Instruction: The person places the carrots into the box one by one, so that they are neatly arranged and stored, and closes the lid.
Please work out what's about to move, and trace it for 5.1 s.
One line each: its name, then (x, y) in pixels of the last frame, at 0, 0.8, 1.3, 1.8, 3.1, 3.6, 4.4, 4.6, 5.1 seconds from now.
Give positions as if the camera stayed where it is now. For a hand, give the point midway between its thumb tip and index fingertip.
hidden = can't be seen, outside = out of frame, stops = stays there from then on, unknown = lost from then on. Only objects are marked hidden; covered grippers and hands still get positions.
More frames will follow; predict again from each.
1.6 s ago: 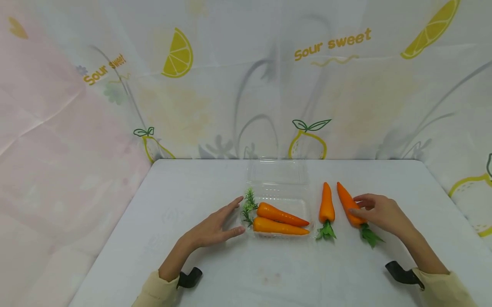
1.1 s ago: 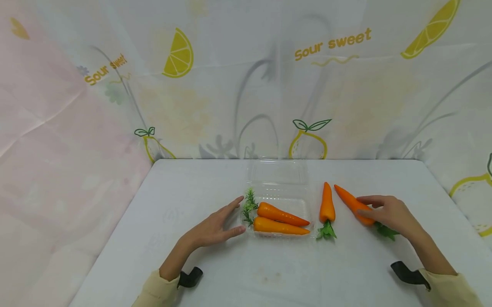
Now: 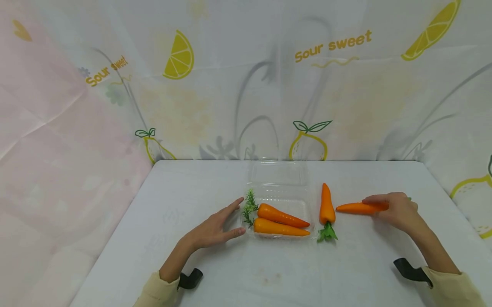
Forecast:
orange carrot with green leaves: (367, 208) (371, 211) (370, 211) (369, 211) (366, 209) (366, 201) (338, 193) (332, 192) (315, 191)
right hand: (368, 209) (372, 213) (370, 212) (365, 209) (361, 206) (362, 198) (335, 191) (329, 191) (311, 190)

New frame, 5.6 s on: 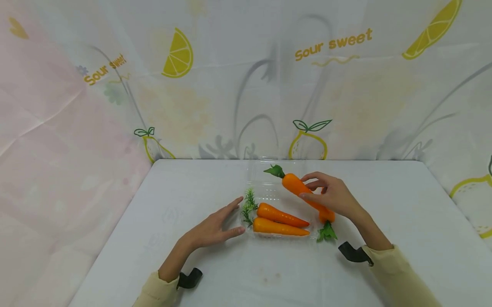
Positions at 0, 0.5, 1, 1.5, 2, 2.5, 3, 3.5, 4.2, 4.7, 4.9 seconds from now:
orange carrot with green leaves: (301, 190) (291, 191) (285, 196) (282, 200) (282, 202) stops
right hand: (297, 189) (286, 191) (280, 195) (277, 200) (275, 203) (276, 204) (278, 205) (288, 197) (304, 195) (312, 197) (316, 200)

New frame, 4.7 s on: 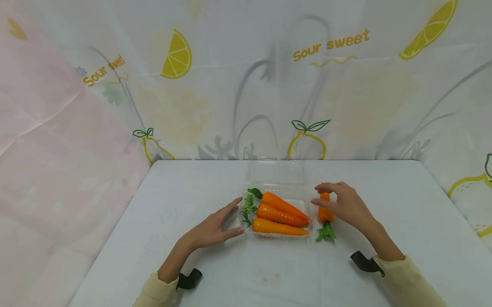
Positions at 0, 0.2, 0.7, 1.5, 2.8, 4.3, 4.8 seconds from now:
orange carrot with green leaves: (325, 206) (325, 206) (325, 206) (328, 206) (339, 208) (352, 213) (350, 214)
right hand: (311, 197) (315, 199) (318, 205) (322, 207) (336, 211) (346, 213) (343, 208)

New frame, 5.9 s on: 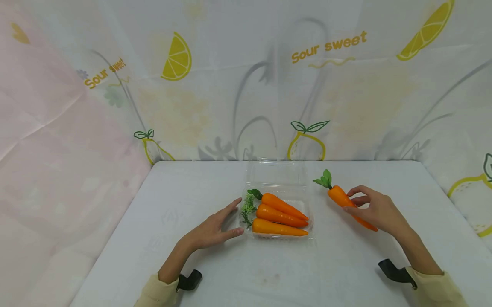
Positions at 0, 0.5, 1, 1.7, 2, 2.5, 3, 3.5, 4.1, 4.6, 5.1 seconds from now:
orange carrot with green leaves: (348, 206) (338, 200) (316, 195) (290, 198) (281, 204) (278, 211) (278, 214) (278, 216) stops
right hand: (342, 204) (332, 198) (311, 195) (285, 197) (277, 203) (271, 212) (271, 217) (273, 220) (275, 222) (285, 209) (297, 182)

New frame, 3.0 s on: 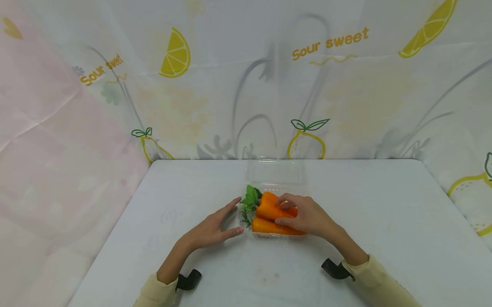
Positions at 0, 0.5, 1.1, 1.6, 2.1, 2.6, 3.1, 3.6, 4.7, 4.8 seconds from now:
clear plastic box lid: (275, 171) (275, 171) (275, 171) (275, 171) (275, 171) (275, 171) (276, 171) (276, 171) (277, 162) (277, 163)
right hand: (271, 216) (273, 220) (275, 221) (285, 208) (297, 181) (305, 172) (305, 175) stops

